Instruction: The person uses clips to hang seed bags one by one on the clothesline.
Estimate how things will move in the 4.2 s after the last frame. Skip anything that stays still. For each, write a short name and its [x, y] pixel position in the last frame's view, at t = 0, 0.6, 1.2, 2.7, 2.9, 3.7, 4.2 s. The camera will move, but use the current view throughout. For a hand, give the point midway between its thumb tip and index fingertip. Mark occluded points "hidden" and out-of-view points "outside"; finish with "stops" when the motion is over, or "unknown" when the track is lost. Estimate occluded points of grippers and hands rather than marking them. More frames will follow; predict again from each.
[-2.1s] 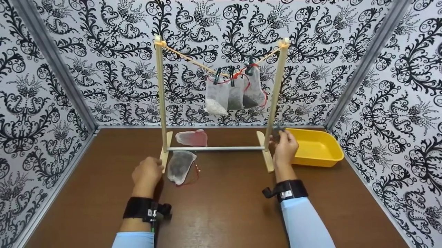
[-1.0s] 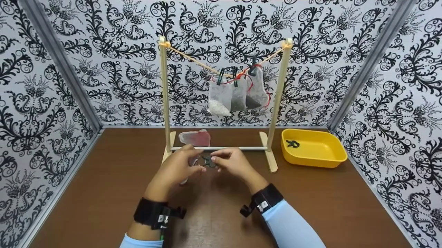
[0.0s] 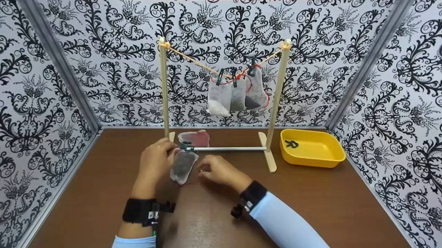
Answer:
mesh bag of dark seeds: [183, 167] [179, 168] [184, 169] [207, 94] stops
dark green clip: [186, 146] [175, 145] [173, 143] [187, 56] [191, 57] [199, 63] [198, 69]
left hand: [179, 151] [169, 149] [166, 148] [180, 55] [186, 53] [198, 60] [197, 66]
right hand: [200, 173] [186, 174] [191, 166] [214, 86] [214, 85] [215, 81] [217, 86]

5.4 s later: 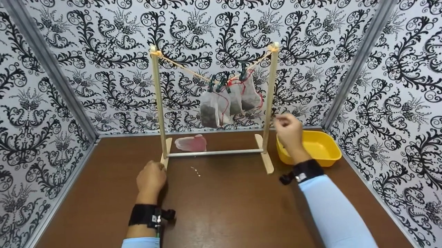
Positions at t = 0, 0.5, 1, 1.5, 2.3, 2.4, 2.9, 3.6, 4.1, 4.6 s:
mesh bag of pink seeds: [191, 143] [191, 143] [191, 143] [191, 143] [191, 143] [191, 143] [191, 143] [191, 143] [191, 143] [206, 143]
dark green clip: [288, 145] [288, 145] [285, 147] [269, 147] [238, 146] [230, 146] [210, 156] [205, 158] [183, 150] [182, 151]
left hand: [166, 169] [165, 172] [166, 173] [165, 172] [184, 156] [189, 156] [202, 158] [201, 161] [181, 157] [180, 157]
right hand: [275, 122] [288, 149] [293, 153] unknown

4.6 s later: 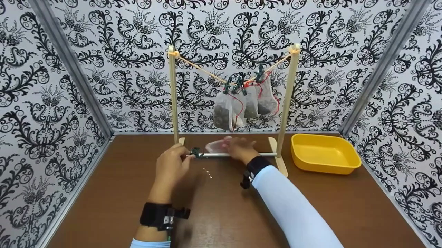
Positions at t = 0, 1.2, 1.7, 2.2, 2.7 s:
mesh bag of pink seeds: [219, 145] [245, 136] [280, 125] [283, 93] [282, 86]
dark green clip: [197, 153] [199, 153] [209, 137] [256, 64] [266, 64]
left hand: [193, 159] [194, 158] [203, 138] [249, 62] [265, 59]
right hand: [224, 146] [251, 130] [287, 119] [292, 87] [290, 77]

